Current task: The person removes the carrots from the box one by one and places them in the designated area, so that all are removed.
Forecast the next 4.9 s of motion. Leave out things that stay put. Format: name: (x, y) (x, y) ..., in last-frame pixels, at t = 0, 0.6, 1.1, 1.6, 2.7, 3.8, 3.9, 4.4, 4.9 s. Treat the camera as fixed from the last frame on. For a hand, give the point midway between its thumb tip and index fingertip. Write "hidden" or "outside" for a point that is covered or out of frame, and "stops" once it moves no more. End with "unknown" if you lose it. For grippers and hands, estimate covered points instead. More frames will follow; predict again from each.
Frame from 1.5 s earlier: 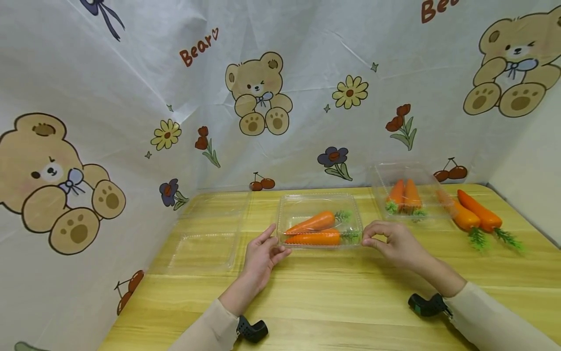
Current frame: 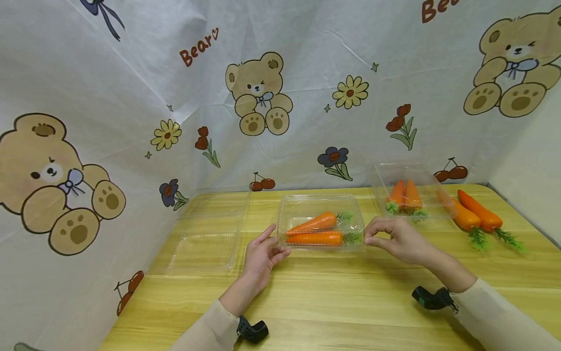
clear plastic clamshell box: (321, 221) (323, 222) (323, 221) (323, 218) (323, 207) stops
right hand: (370, 244) (373, 237) (374, 227) (373, 205) (372, 162) (366, 167) (366, 168) (362, 177) (361, 180)

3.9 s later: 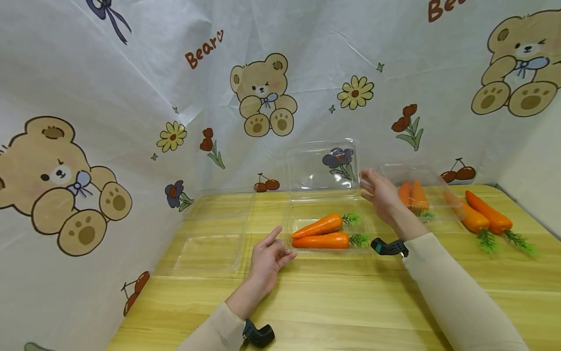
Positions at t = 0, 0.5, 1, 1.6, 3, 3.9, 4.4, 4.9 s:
right hand: (371, 169) (367, 178) (366, 181) (357, 183) (328, 216) (329, 228) stops

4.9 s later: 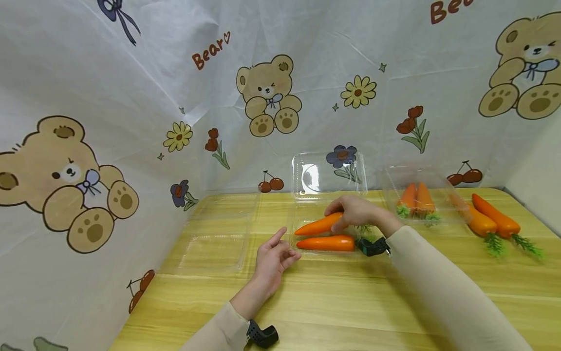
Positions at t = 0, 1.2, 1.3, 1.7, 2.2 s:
orange toy carrot: (325, 224) (348, 196) (350, 195) (372, 191) (412, 190)
right hand: (333, 226) (355, 195) (357, 194) (379, 190) (421, 190)

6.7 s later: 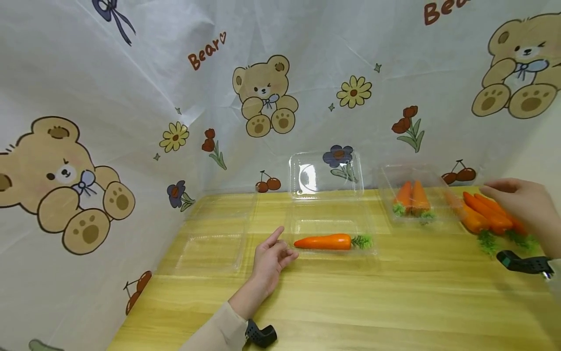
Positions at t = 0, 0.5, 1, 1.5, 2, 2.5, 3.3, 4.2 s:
right hand: (495, 187) (449, 182) (415, 191) (391, 197) (372, 201) (361, 205) (347, 209) (336, 217)

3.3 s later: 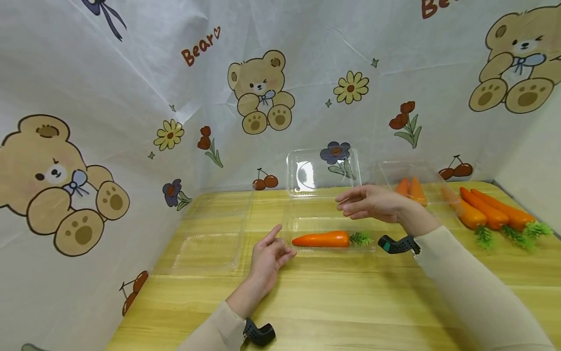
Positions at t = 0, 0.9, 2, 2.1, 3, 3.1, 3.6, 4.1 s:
orange toy carrot: (325, 239) (325, 239) (325, 239) (325, 239) (325, 238) (326, 238) (325, 230) (328, 214)
right hand: (344, 206) (333, 214) (329, 232) (329, 234) (330, 242) (330, 240) (328, 233) (330, 214)

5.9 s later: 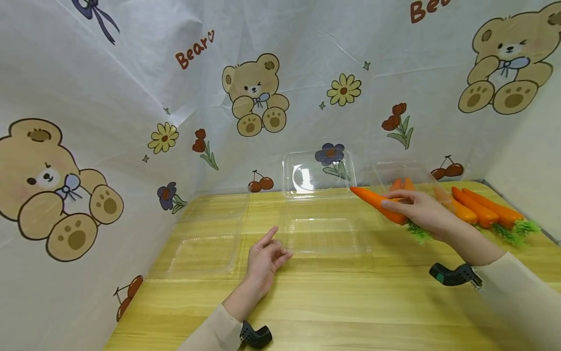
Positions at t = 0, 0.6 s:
orange toy carrot: (382, 205) (418, 204)
right hand: (387, 201) (424, 201)

